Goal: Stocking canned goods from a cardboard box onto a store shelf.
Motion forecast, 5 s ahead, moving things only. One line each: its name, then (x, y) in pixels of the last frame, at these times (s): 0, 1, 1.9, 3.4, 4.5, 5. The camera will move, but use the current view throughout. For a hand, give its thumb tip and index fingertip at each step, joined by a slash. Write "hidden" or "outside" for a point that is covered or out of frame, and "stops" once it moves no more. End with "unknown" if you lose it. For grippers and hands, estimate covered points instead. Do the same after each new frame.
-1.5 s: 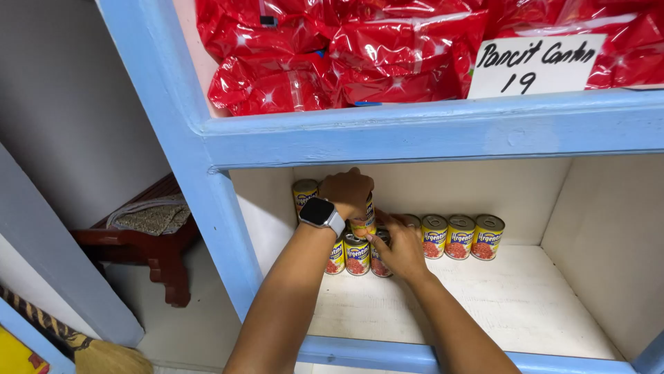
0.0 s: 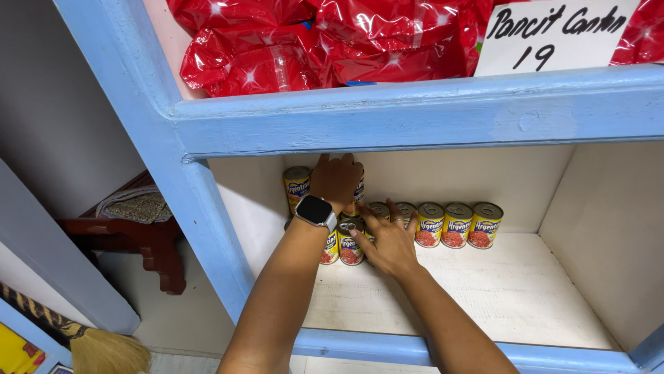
yellow Argentina corned beef can: hidden hidden hidden outside outside (446, 287)
left hand: (352, 178)/(354, 174) (349, 190)/(353, 176) (358, 326)/(359, 317) outside outside (450, 318)/(443, 266)
right hand: (352, 233)/(360, 203) (354, 235)/(362, 205) (456, 348)/(481, 343) outside outside (441, 302)/(450, 267)

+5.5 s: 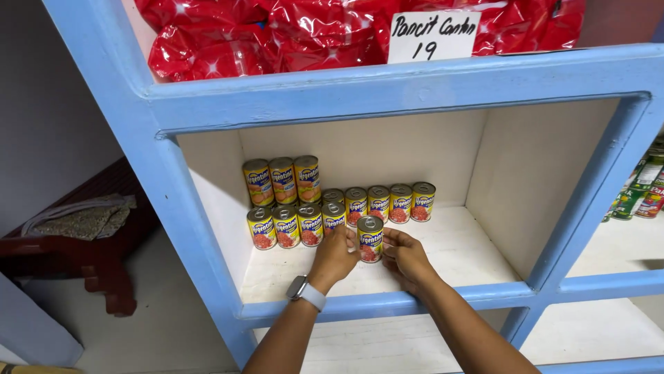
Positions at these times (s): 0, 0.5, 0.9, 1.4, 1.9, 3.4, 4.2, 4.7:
yellow Argentina corned beef can: (370, 239) (367, 228) (364, 226) (364, 224) (361, 226) (349, 214) stops
left hand: (363, 254)/(351, 236) (356, 254)/(355, 229) (356, 254)/(353, 230) (359, 256)/(353, 232) (360, 257)/(351, 233) (359, 253)/(353, 233) outside outside
right hand: (385, 248)/(379, 234) (385, 235)/(376, 222) (381, 238)/(376, 219) (371, 238)/(373, 217) (375, 244)/(373, 218) (391, 242)/(394, 212) outside outside

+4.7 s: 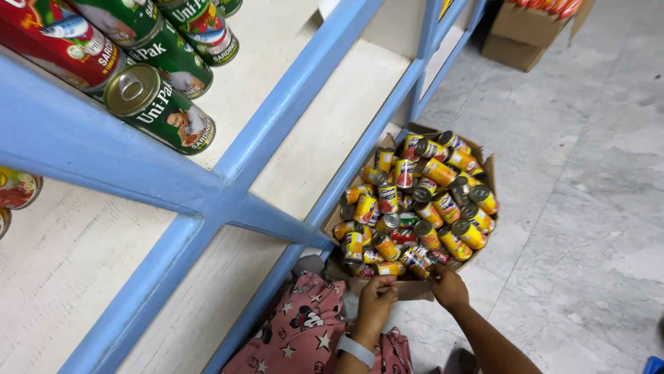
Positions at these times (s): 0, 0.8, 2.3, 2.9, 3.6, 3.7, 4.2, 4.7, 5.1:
yellow Argentina corned beef can: (353, 247) (355, 240) outside outside outside outside outside stops
left hand: (397, 287)/(395, 279) (365, 282)/(359, 278) outside outside outside outside outside outside outside
right hand: (429, 277)/(429, 270) (352, 251)/(367, 247) outside outside outside outside outside outside outside

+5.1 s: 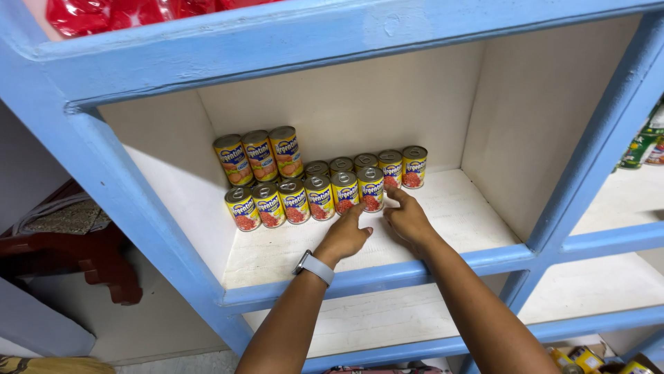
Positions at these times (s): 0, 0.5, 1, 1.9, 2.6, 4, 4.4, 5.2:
yellow Argentina corned beef can: hidden hidden hidden outside outside (414, 211) (407, 207) (406, 194)
left hand: (372, 229)/(362, 201) (379, 229)/(366, 201) (500, 334)/(508, 331) outside outside (415, 233)/(406, 182) (406, 227)/(397, 194) (389, 216)/(395, 194)
right hand: (385, 213)/(385, 189) (517, 273)/(512, 265) outside outside outside (415, 222)/(420, 185) (410, 213)/(417, 188) (425, 213)/(417, 195)

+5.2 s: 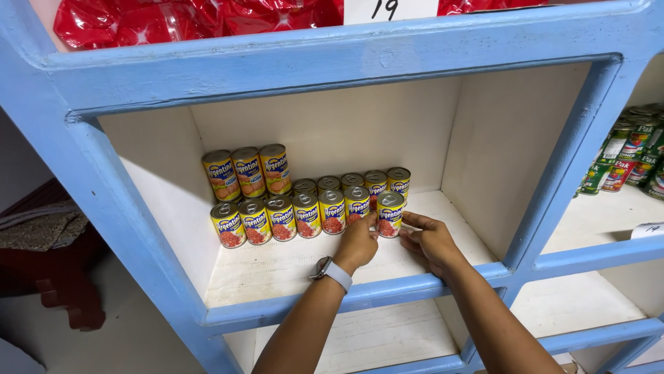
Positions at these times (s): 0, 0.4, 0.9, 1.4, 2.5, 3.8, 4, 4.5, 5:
left hand: (375, 235)/(380, 215) (376, 240)/(375, 210) (379, 241)/(376, 210) (383, 243)/(378, 213) (382, 242)/(377, 214) outside outside outside outside
right hand: (408, 232)/(401, 216) (406, 231)/(398, 210) (404, 229)/(397, 206) (404, 232)/(394, 205) (406, 239)/(394, 209) outside outside outside outside

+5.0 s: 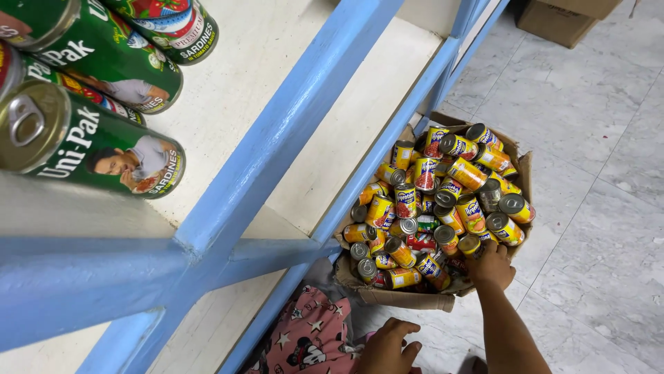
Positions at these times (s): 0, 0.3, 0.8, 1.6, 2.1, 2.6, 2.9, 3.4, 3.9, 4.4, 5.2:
yellow-orange Argentina can: (475, 246) (481, 268) (371, 368) hidden hidden outside outside outside outside outside hidden
left hand: (420, 347)/(417, 330) (412, 350)/(410, 333) (399, 320)/(395, 306) unknown
right hand: (466, 259)/(489, 246) (463, 269)/(485, 263) unknown

